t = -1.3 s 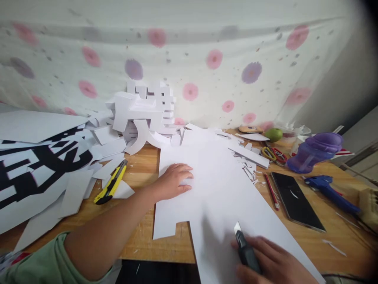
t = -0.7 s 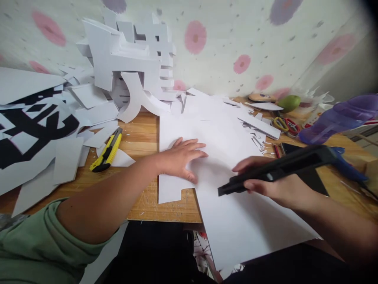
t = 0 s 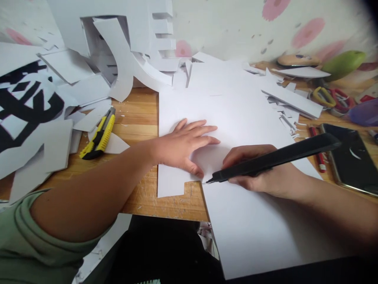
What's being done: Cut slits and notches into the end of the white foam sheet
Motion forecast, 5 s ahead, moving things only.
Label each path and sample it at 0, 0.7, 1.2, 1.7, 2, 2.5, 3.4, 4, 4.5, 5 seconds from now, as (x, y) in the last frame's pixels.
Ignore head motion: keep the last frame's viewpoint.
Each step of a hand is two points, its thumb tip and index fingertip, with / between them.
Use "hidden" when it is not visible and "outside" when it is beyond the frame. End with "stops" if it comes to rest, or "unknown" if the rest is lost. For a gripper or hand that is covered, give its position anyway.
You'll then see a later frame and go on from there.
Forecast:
black utility knife: (270, 161) (271, 164) (271, 168) (268, 166) (267, 166) (268, 165) (285, 161) (329, 166) (317, 220) (310, 224)
right hand: (226, 179)/(225, 176) (224, 183)/(224, 177) (225, 185)/(225, 180) (229, 182)/(229, 180) (230, 183)/(227, 179) (233, 183)/(230, 179) (242, 180)/(239, 177) (258, 178)/(255, 168) (246, 195)/(244, 186) (241, 197)/(237, 188)

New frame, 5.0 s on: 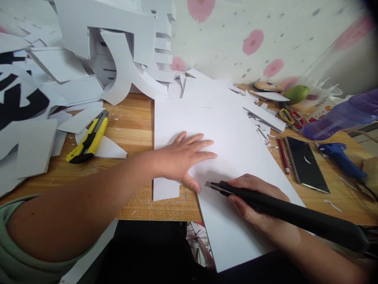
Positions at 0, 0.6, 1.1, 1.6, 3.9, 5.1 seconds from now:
black utility knife: (281, 209) (281, 222) (282, 219) (289, 227) hidden (256, 169)
right hand: (231, 194)/(228, 187) (230, 199)/(225, 191) (233, 199)/(229, 194) (238, 204)/(234, 198) unknown

